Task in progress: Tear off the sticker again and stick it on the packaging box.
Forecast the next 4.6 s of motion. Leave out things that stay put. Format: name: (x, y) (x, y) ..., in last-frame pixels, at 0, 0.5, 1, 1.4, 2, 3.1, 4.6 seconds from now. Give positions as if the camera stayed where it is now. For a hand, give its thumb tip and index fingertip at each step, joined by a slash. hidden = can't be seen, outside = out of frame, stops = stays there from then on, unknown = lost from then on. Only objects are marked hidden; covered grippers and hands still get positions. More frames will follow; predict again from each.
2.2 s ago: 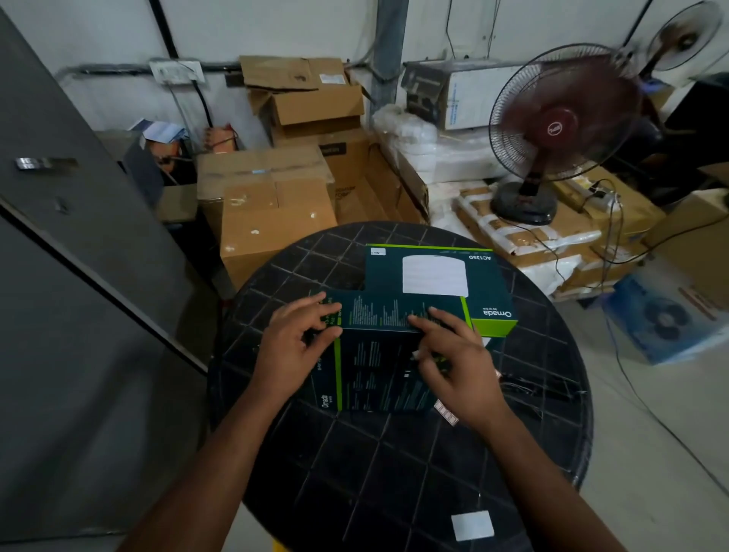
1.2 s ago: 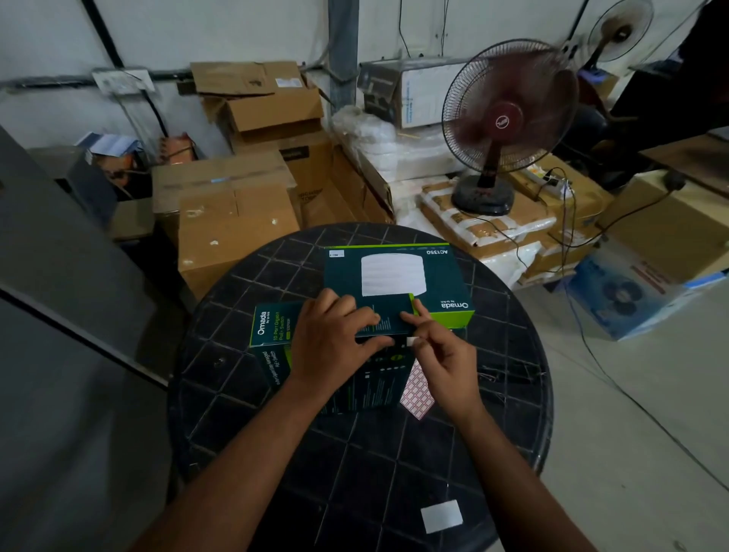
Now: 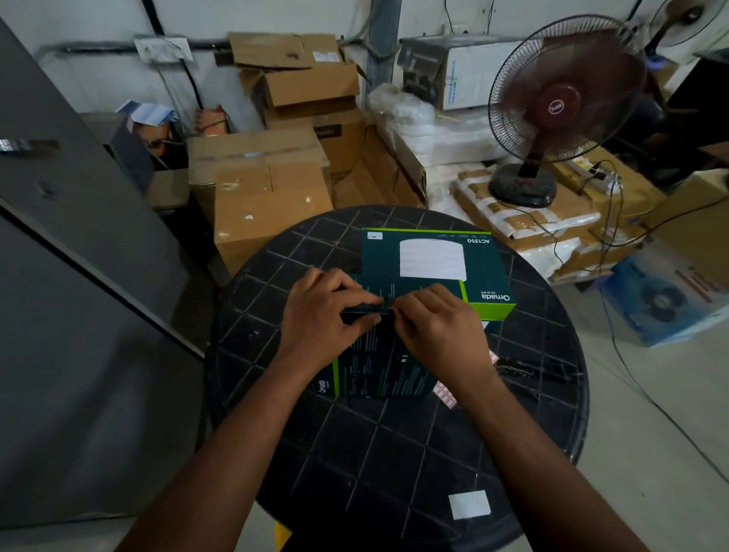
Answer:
dark green Omada PoE switch box: (374, 341) (371, 340) (373, 339) (373, 339) (374, 338) (352, 360) (297, 356)
small red and white sticker: (407, 303) (397, 307) (387, 310) (394, 308) (394, 312) (360, 372) hidden
left hand: (378, 315)/(376, 297) (379, 314)/(370, 299) (378, 310)/(369, 296) (377, 308)/(373, 293) (354, 319)/(349, 304) (255, 338)/(285, 359) (240, 399)/(254, 367)
right hand: (401, 303)/(405, 311) (396, 307)/(404, 319) (390, 305)/(398, 307) (397, 321)/(397, 298) (410, 315)/(414, 302) (439, 323)/(405, 345) (365, 415)/(385, 338)

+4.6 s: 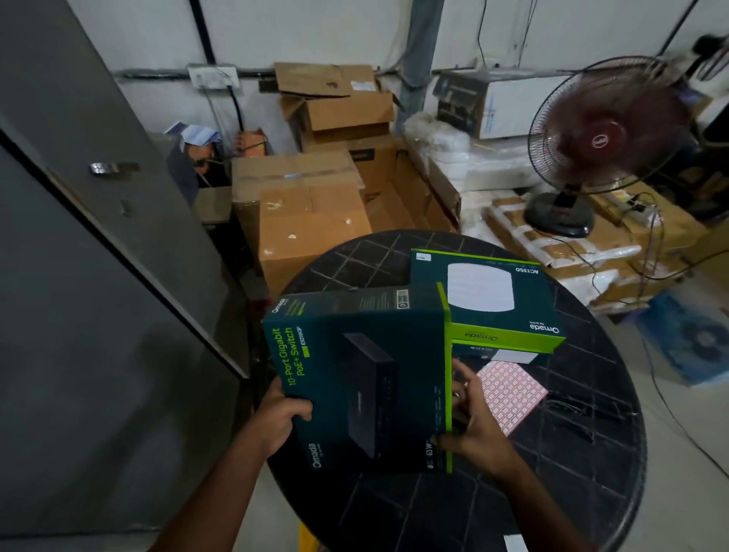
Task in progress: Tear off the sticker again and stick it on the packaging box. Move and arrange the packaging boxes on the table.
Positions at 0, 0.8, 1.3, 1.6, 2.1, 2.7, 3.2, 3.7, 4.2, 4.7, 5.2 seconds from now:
dark green Omada PoE switch box: (362, 381) (370, 390) (362, 393) (367, 385) (463, 351) (634, 329) (640, 341) (590, 332) (543, 307) (550, 307) (550, 307)
dark green Omada Wi-Fi 5 box: (482, 296) (482, 296) (482, 296) (482, 296) (482, 296) (482, 296) (456, 297) (426, 288) (395, 285) (390, 282) (402, 278)
dark green Omada Wi-Fi 5 box: (490, 353) (490, 353) (490, 353) (490, 353) (490, 353) (490, 353) (489, 338) (479, 324) (451, 306) (463, 313) (440, 320)
left hand: (308, 421)/(319, 390) (312, 431)/(320, 386) (308, 435)/(312, 395) (307, 417)/(320, 380) (408, 344)/(407, 319) (599, 340)/(581, 314) (573, 380)/(559, 348) (517, 363)/(520, 338) (440, 391)/(451, 363) (387, 319)/(369, 335) (365, 345)/(352, 338)
right hand: (431, 446)/(449, 368) (371, 388)/(376, 335) (359, 385)/(366, 331) (405, 358)/(437, 299) (541, 374)/(541, 365) (706, 366)/(700, 350) (720, 353)/(702, 338) (661, 354)/(655, 336) (597, 320)/(596, 306) (491, 317)/(500, 306) (468, 300)/(477, 311)

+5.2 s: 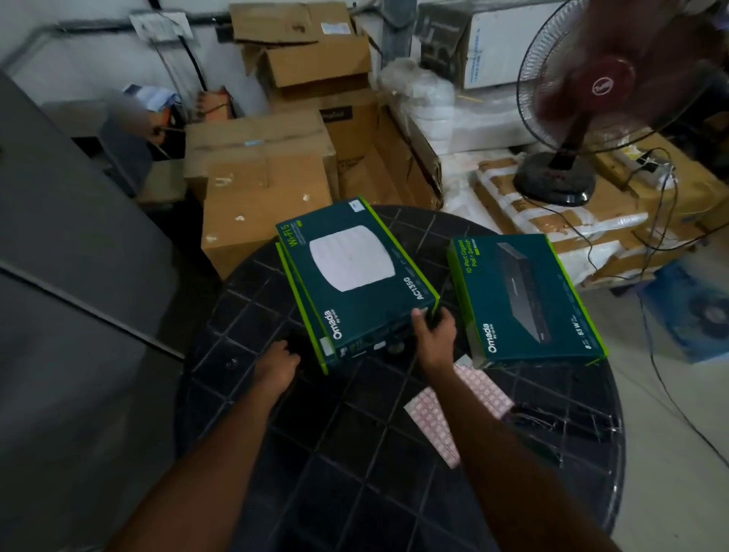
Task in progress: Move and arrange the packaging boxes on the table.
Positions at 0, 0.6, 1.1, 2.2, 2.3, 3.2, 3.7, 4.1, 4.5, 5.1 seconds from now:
dark green Omada Wi-Fi 5 box: (354, 270) (315, 326) (307, 357) (350, 511) (350, 521) (357, 525) (358, 538) (368, 540) outside outside
left hand: (298, 357)/(288, 347) (293, 392)/(292, 382) (277, 436)/(267, 391) (303, 466)/(264, 373) (303, 468)/(262, 374) (273, 409)/(284, 410) (274, 407)/(284, 406) (263, 398)/(280, 408) (432, 542)/(396, 395) outside/(374, 497)
right hand: (415, 305)/(433, 313) (390, 375)/(392, 384) (376, 407)/(400, 389) (407, 468)/(446, 375) (408, 475)/(451, 375) (276, 408)/(295, 401) (408, 405)/(420, 412) (485, 411)/(472, 386) (395, 499)/(415, 393) (420, 532)/(405, 471)

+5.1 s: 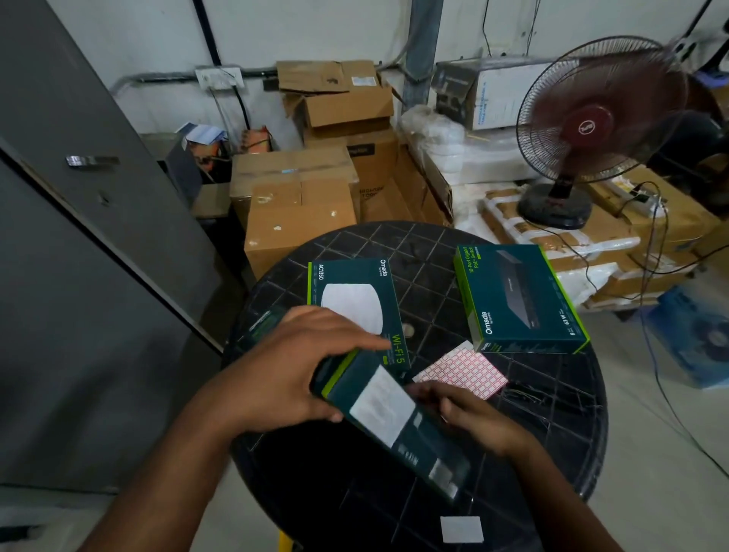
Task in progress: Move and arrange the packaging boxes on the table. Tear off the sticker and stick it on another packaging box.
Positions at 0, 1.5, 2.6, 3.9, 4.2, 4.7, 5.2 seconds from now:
dark green Omada Wi-Fi 5 box: (364, 398) (381, 354) (387, 351) (324, 349) (324, 349) (324, 349) (373, 351)
red and white sticker sheet: (464, 374) (470, 382) (486, 376) (355, 375) (354, 385) (377, 367) (468, 435)
left hand: (349, 423)/(389, 338) (346, 354)/(349, 316) (337, 348)/(364, 321) (363, 317)/(374, 311) (363, 321)/(374, 310) (356, 300)/(371, 290) (383, 338)/(379, 298)
right hand: (419, 411)/(410, 389) (466, 408)/(471, 376) (487, 386)/(520, 355) (370, 310)/(379, 289) (379, 310)/(381, 303) (411, 309)/(407, 315) (471, 392)/(474, 396)

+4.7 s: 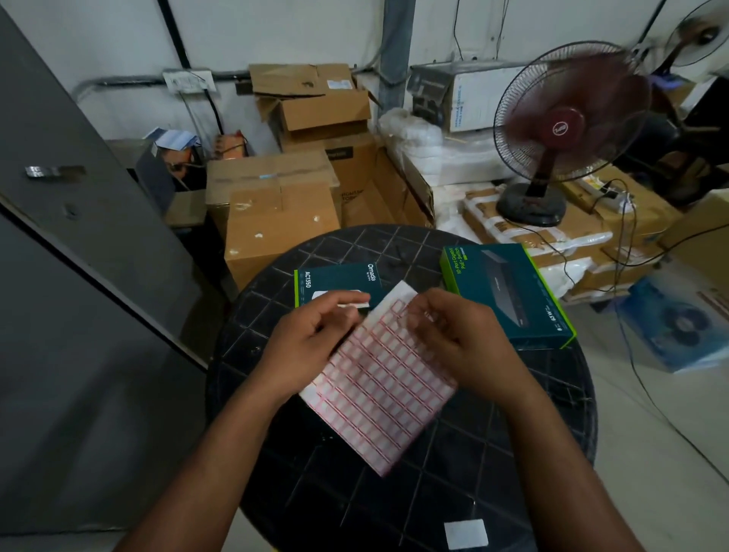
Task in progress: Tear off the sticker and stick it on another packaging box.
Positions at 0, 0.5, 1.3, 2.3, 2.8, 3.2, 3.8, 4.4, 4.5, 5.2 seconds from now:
dark green Omada Wi-Fi 5 box: (325, 362) (371, 362) (374, 358) (357, 374) (356, 374) (355, 374) (357, 368) (361, 365) stops
red and white sticker sheet: (382, 381) (468, 437) (472, 383) (465, 397) stops
left hand: (353, 310)/(368, 299) (382, 348)/(374, 306) (376, 355)/(376, 304) (356, 354)/(355, 340) (358, 355)/(356, 343) (358, 350)/(357, 337) (356, 339)/(355, 326) (356, 338)/(356, 323) (357, 341)/(356, 325) (358, 337)/(365, 329)
right hand: (411, 317)/(407, 324) (467, 393)/(469, 398) (456, 392)/(458, 374) (379, 339)/(381, 336) (385, 340)/(388, 339) (380, 341)/(386, 343) (378, 334)/(381, 327) (375, 339)/(380, 327) (377, 352)/(382, 325) (378, 331)/(377, 328)

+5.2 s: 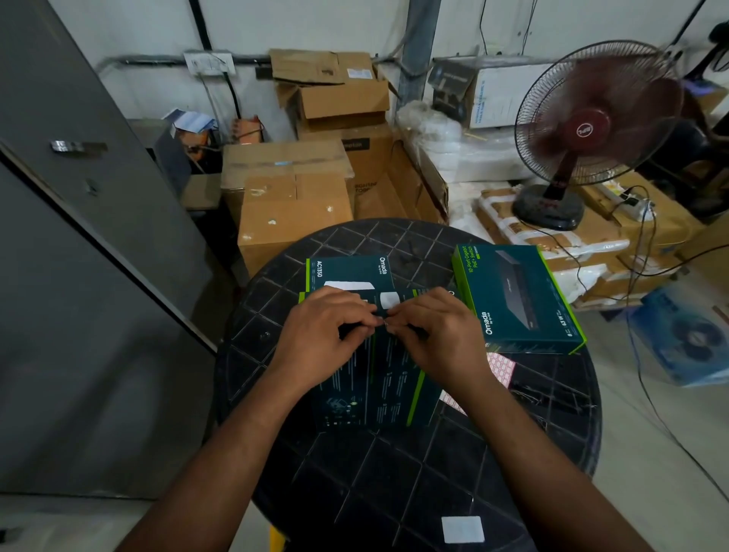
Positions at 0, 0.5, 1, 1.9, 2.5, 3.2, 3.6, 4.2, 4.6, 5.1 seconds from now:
dark green Omada Wi-Fi 5 box: (376, 359) (375, 358) (379, 360) (394, 377) (375, 368) (398, 362) (412, 358) (406, 359) (412, 358) (419, 354)
small red and white sticker: (382, 321) (387, 320) (387, 320) (502, 427) hidden hidden hidden hidden hidden hidden
left hand: (372, 329)/(379, 321) (325, 334)/(330, 311) (309, 332)/(307, 322) (338, 363)/(327, 322) (374, 386)/(372, 333) (357, 348)/(354, 320) (347, 346)/(349, 323) (349, 335)/(349, 329) (381, 338)/(381, 332) (438, 377)/(446, 319)
right hand: (392, 324)/(391, 321) (432, 326)/(434, 312) (458, 325)/(460, 316) (453, 398)/(444, 332) (446, 386)/(453, 309) (398, 359)/(385, 313) (359, 336)/(360, 331) (436, 339)/(432, 327) (482, 341)/(487, 330) (491, 351)/(498, 324)

